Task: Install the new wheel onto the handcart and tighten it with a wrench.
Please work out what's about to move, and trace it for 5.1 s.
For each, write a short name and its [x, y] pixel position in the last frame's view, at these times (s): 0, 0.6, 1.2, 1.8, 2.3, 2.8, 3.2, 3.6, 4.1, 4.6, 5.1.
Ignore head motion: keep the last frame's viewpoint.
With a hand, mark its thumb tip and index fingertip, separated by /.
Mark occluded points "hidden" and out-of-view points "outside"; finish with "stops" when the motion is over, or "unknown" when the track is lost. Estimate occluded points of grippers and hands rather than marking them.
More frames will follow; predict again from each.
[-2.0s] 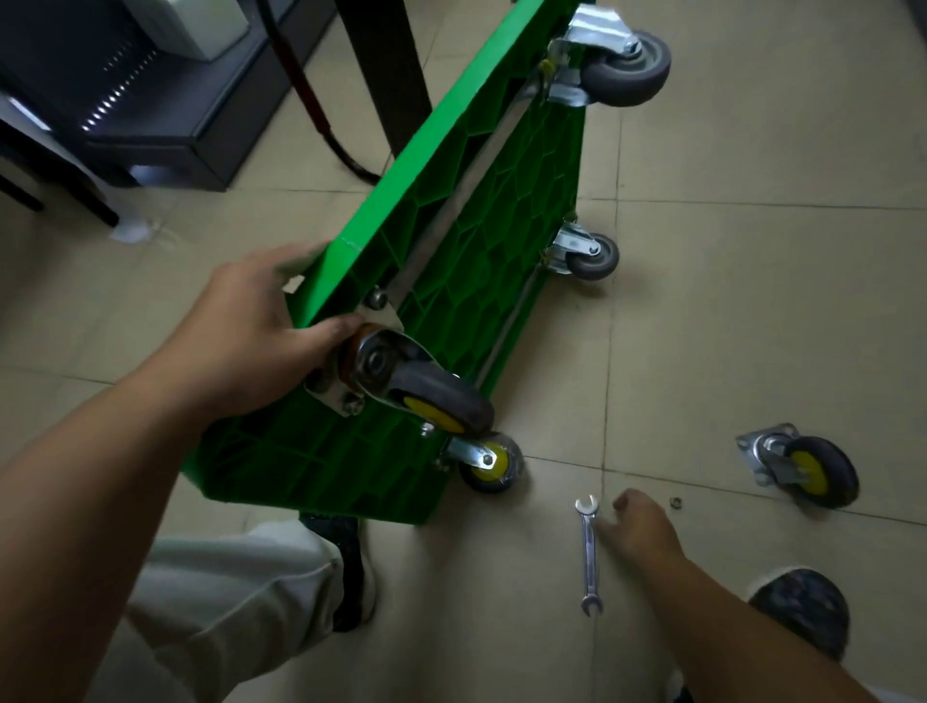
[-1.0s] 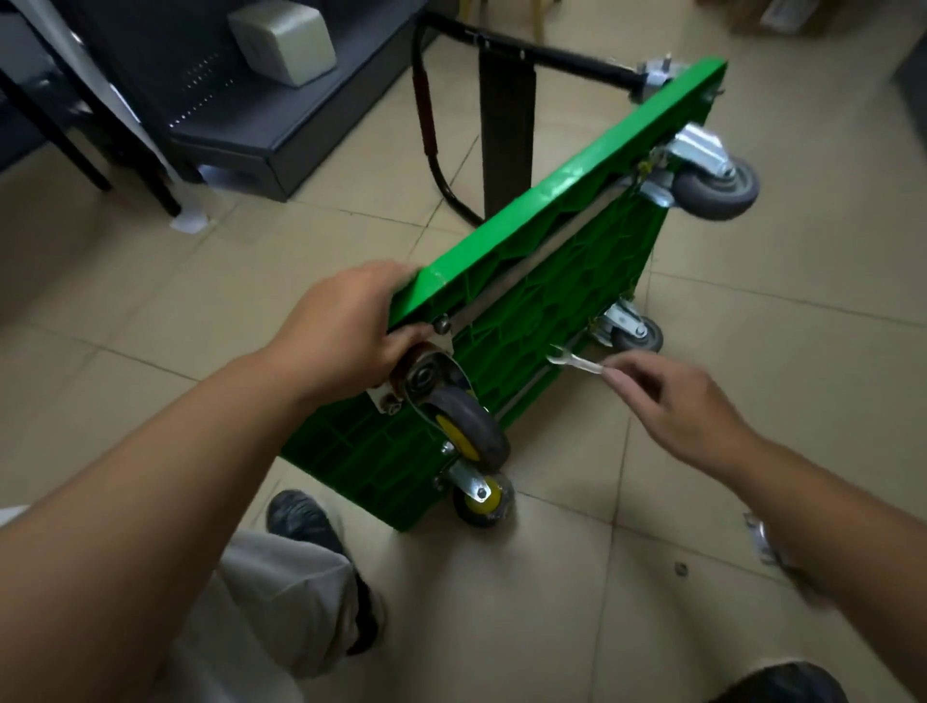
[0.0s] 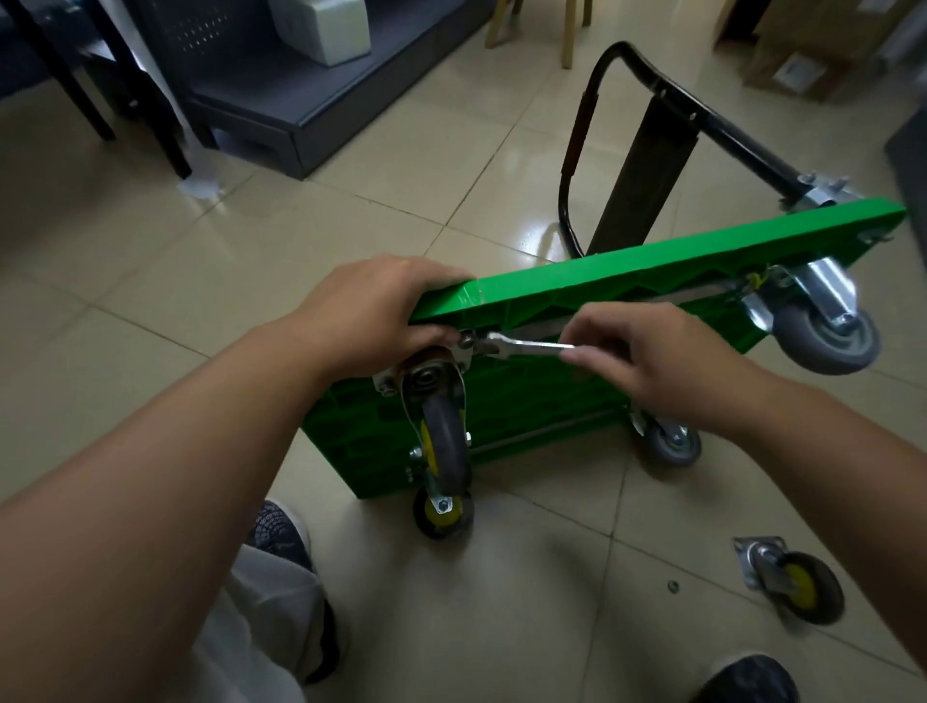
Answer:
silver open-end wrench: [553, 348] [540, 329] [479, 397] [511, 301] [500, 301] [527, 363] [505, 398] [518, 315] [529, 334] [488, 399] [516, 314]
right hand: [566, 355]/[566, 352] [548, 324]/[555, 320] [478, 397]/[471, 424] [511, 284]/[541, 273] [520, 274]/[542, 274] [530, 360]/[550, 384] [507, 403]/[511, 430] [509, 306]/[552, 290] [525, 328]/[570, 335] [486, 393]/[487, 440] [527, 302]/[555, 288]

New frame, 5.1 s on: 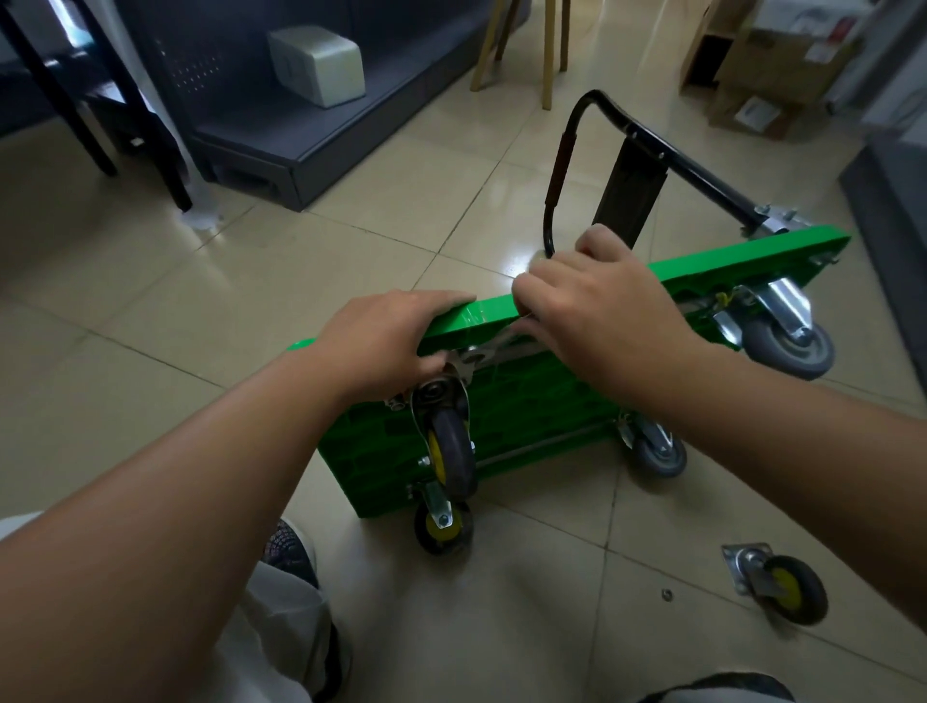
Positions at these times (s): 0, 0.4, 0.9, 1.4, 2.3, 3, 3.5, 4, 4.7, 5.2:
silver open-end wrench: [514, 328] [498, 328] [502, 389] [549, 399] [506, 321] [473, 401] [485, 407] [527, 326] [502, 320] [531, 361]
right hand: [523, 318]/[547, 305] [512, 303]/[518, 302] [499, 387]/[511, 400] [548, 401]/[562, 408] [519, 292]/[538, 289] [465, 396]/[452, 434] [483, 414]/[479, 456] [524, 329]/[553, 313] [509, 307]/[527, 288] [535, 354]/[562, 374]

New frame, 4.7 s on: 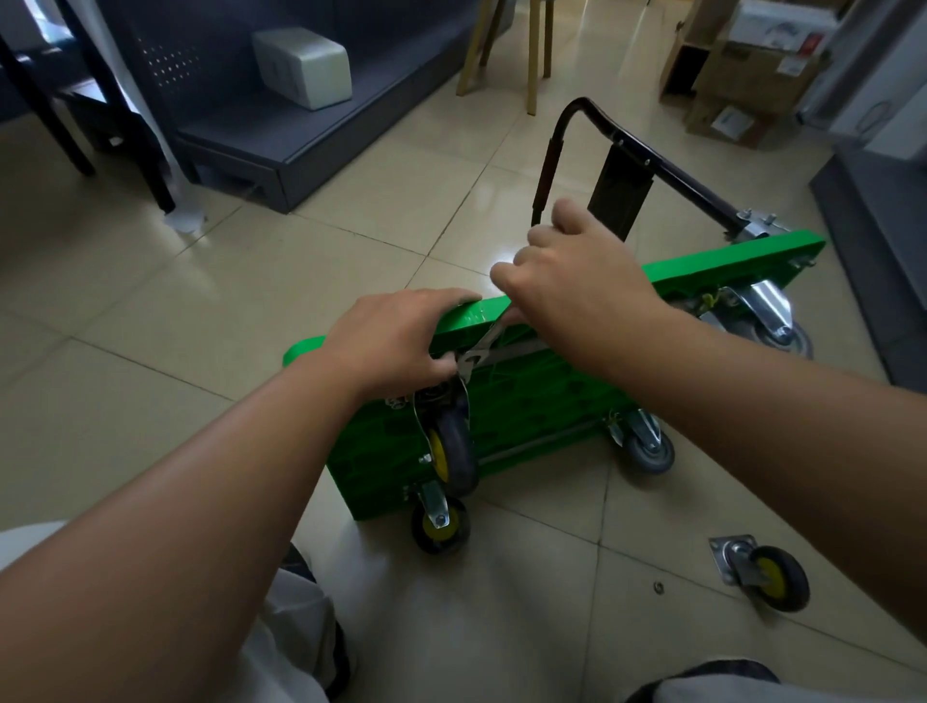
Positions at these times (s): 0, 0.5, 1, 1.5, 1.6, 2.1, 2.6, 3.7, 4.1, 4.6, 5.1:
green platform handcart: [553, 380] [559, 369] [561, 365] [554, 379] [556, 377] [555, 376] [561, 363] [546, 381] [551, 377] stops
silver open-end wrench: [504, 320] [530, 360] [493, 448] [541, 329] [535, 313] [525, 323] [522, 378] [529, 324] [496, 320] [498, 310] [523, 307]
right hand: [511, 307]/[528, 289] [535, 354]/[560, 373] [490, 447]/[504, 488] [546, 323]/[580, 300] [534, 312]/[569, 283] [527, 319]/[564, 289] [524, 374]/[551, 391] [527, 325]/[566, 297] [509, 284]/[533, 276] [497, 267]/[520, 266] [511, 312]/[546, 271]

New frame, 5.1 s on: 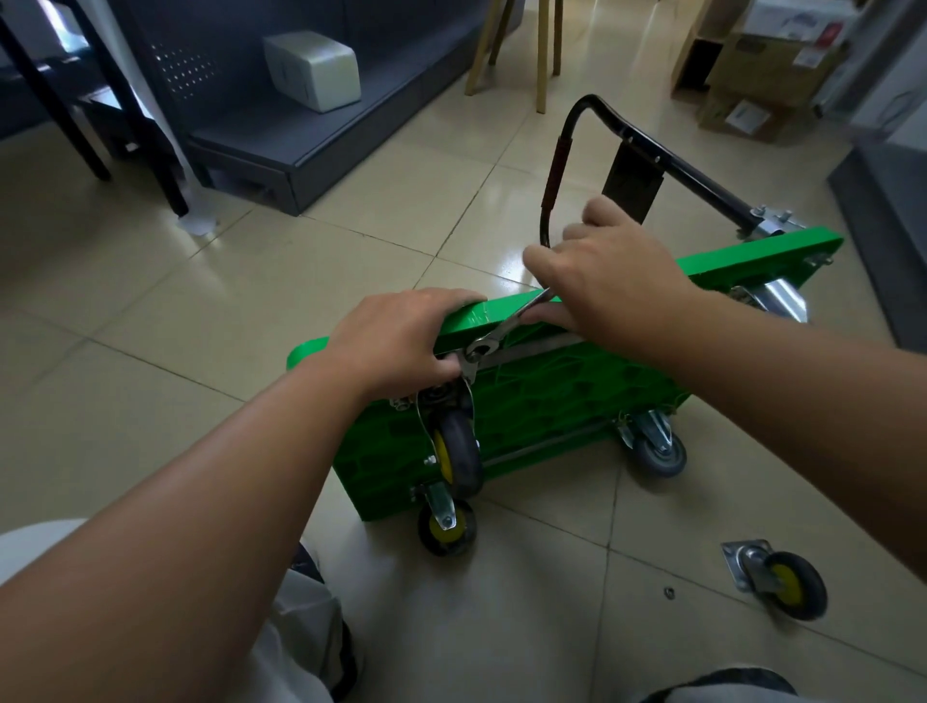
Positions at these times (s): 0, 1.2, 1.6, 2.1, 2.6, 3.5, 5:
green platform handcart: [561, 377] [562, 370] [567, 362] [562, 379] [561, 376] [565, 378] [581, 338]
silver open-end wrench: [527, 309] [535, 350] [536, 361] [528, 321] [510, 315] [525, 323] [563, 551]
left hand: [463, 349]/[487, 285] [461, 351]/[487, 285] [460, 351]/[486, 286] [460, 351]/[486, 285] [458, 350]/[486, 285] [458, 349]/[487, 284] [453, 329]/[481, 274]
right hand: [516, 314]/[551, 273] [534, 339]/[579, 350] [531, 352]/[566, 369] [520, 324]/[577, 304] [494, 313]/[548, 292] [511, 322]/[563, 304] [572, 572]/[563, 564]

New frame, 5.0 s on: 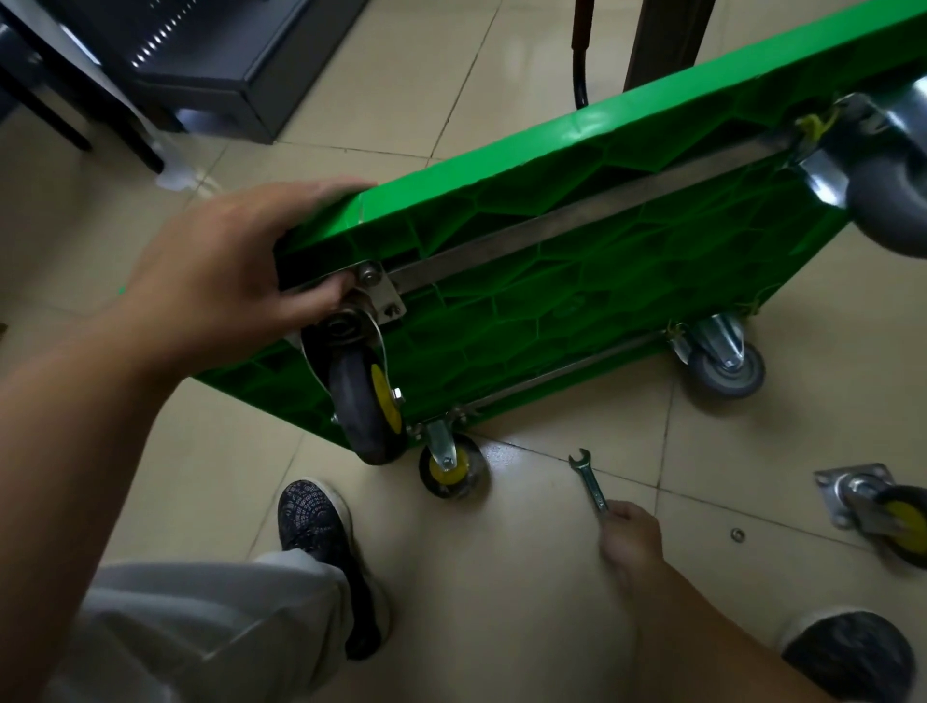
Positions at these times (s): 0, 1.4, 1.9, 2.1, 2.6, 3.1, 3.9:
green platform handcart: [550, 254] [556, 262] [554, 271] [546, 277] [519, 302] [528, 277] [499, 225]
small steel hex nut: [737, 535] hidden [629, 492] [612, 462] [505, 380] hidden [52, 446]
left hand: [348, 276]/[369, 181] [343, 287]/[372, 187] [347, 287]/[375, 184] [350, 288]/[379, 188] [366, 295]/[371, 184] [373, 276]/[373, 169] [376, 299]/[388, 184]
right hand: [608, 522]/[598, 512] [695, 531]/[707, 532] [633, 507]/[624, 487] [611, 481]/[603, 460] [515, 391]/[516, 359] unknown

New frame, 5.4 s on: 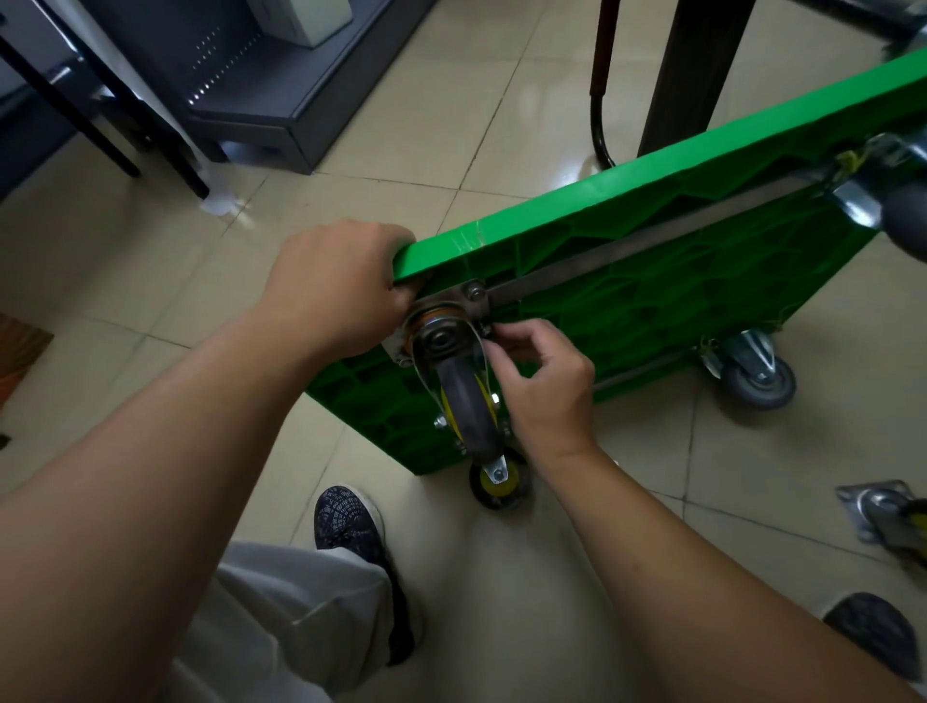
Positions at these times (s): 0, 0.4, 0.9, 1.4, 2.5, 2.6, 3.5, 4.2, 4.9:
right hand: [489, 344]/[498, 335] [480, 336]/[491, 345] [482, 330]/[491, 343] [487, 329]/[488, 353] [482, 337]/[490, 340] [484, 336]/[488, 344] [485, 337]/[490, 342] [492, 332]/[495, 343] [504, 365]/[488, 358]

